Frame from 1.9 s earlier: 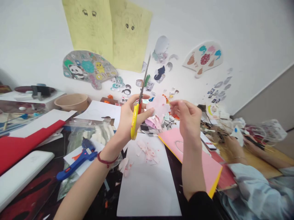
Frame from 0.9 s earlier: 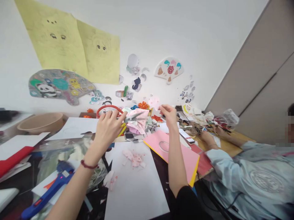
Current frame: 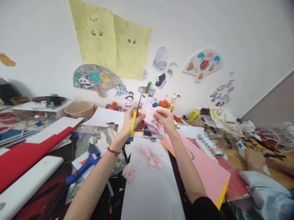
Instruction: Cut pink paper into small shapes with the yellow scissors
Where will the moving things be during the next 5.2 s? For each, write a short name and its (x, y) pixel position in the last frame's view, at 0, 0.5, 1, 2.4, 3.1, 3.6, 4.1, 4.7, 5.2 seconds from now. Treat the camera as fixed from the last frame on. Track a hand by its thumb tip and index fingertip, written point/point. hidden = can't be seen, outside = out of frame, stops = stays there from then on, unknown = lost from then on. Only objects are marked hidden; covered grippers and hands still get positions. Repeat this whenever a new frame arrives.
yellow-handled scissors: (136, 112) (140, 111) (139, 107) (140, 109) (144, 111) stops
pink dotted paper cutout: (149, 112) (150, 110) (150, 107) (157, 116) (161, 119) stops
left hand: (148, 115)/(142, 110) (150, 115)/(143, 108) (146, 112)/(141, 103) (156, 116)/(146, 105) (158, 120)/(151, 109) stops
right hand: (154, 113)/(155, 114) (151, 117)/(152, 118) (154, 114)/(154, 119) (163, 113)/(164, 114) (166, 112)/(166, 113) (159, 123)/(159, 122) (157, 125)/(158, 120) (159, 122)/(159, 118) (160, 122)/(159, 118)

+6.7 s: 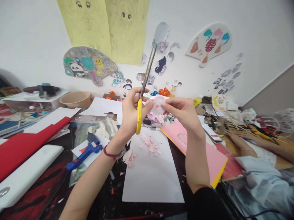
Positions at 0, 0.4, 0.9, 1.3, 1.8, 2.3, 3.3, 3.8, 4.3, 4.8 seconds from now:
yellow-handled scissors: (141, 97) (137, 95) (136, 95) (135, 94) (135, 94) (135, 94) (132, 94) (129, 92) (126, 93) (122, 90)
pink dotted paper cutout: (158, 106) (156, 103) (155, 102) (154, 101) (154, 101) (154, 100) (153, 100) (152, 98) stops
left hand: (156, 105)/(149, 94) (153, 102)/(145, 90) (153, 100)/(143, 89) (153, 98)/(142, 89) (153, 98)/(142, 88) (154, 98)/(142, 89) (154, 96)/(139, 88) (154, 96)/(137, 86) (152, 95)/(135, 86) (151, 96)/(134, 86)
right hand: (160, 105)/(161, 108) (158, 116)/(160, 116) (165, 103)/(159, 111) (160, 113)/(157, 112) (160, 112)/(158, 112) (160, 112)/(158, 111) (162, 108)/(164, 106) (160, 105)/(159, 106) (163, 105)/(161, 107) (161, 106)/(161, 110)

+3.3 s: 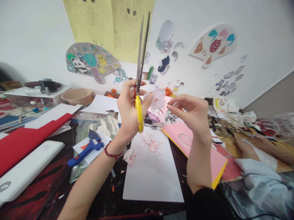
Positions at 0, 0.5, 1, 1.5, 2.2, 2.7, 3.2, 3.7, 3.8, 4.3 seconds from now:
yellow-handled scissors: (138, 92) (135, 90) (132, 90) (128, 88) (136, 92) (138, 94) stops
right hand: (167, 107)/(168, 105) (165, 105)/(163, 105) (167, 104)/(166, 106) (166, 105)/(165, 110) (154, 113)/(153, 112) (154, 115)/(152, 114) (156, 116)/(155, 113) (153, 111)/(151, 112) (151, 117)/(149, 114) (150, 121)/(151, 117)

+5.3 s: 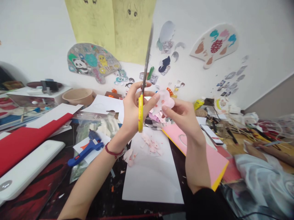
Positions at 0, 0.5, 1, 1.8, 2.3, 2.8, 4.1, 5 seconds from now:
yellow-handled scissors: (142, 92) (137, 91) (132, 90) (148, 94) (138, 89) (135, 88) (141, 92) (144, 94)
pink dotted paper cutout: (164, 101) (159, 97) (156, 94) (166, 103) (160, 96) (159, 95) (165, 99) (167, 98)
left hand: (163, 99)/(151, 88) (161, 96)/(146, 87) (156, 93)/(141, 86) (162, 105)/(159, 91) (164, 99)/(149, 86) (161, 96)/(146, 85) (169, 101)/(152, 89) (164, 100)/(155, 89)
right hand: (161, 107)/(163, 113) (151, 110)/(152, 112) (149, 114)/(154, 112) (167, 105)/(166, 104) (158, 113)/(158, 114) (156, 114)/(156, 118) (158, 121)/(162, 122) (166, 107)/(170, 114)

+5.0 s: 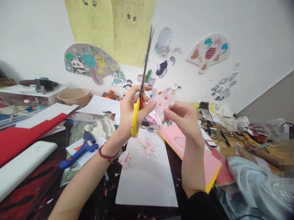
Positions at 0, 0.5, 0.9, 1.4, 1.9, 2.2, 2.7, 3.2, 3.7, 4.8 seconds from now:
yellow-handled scissors: (140, 97) (130, 91) (142, 99) (140, 94) (135, 94) (142, 97) (147, 99) (143, 98) (143, 96) (144, 99)
pink dotted paper cutout: (162, 101) (165, 98) (164, 114) (161, 110) (161, 98) (162, 99) (164, 100) (162, 100) (162, 99) (162, 95)
left hand: (159, 103)/(151, 92) (151, 97)/(143, 87) (155, 90)/(154, 100) (159, 104)/(152, 93) (153, 101)/(146, 90) (160, 103)/(152, 94) (164, 109)/(155, 92) (162, 107)/(153, 91) (159, 107)/(152, 92) (160, 107)/(147, 91)
right hand: (161, 110)/(165, 116) (170, 104)/(171, 108) (173, 108)/(172, 107) (176, 106)/(180, 93) (164, 105)/(164, 109) (167, 105)/(166, 109) (169, 106)/(169, 109) (169, 105)/(169, 109) (166, 105)/(167, 109) (163, 111)/(164, 112)

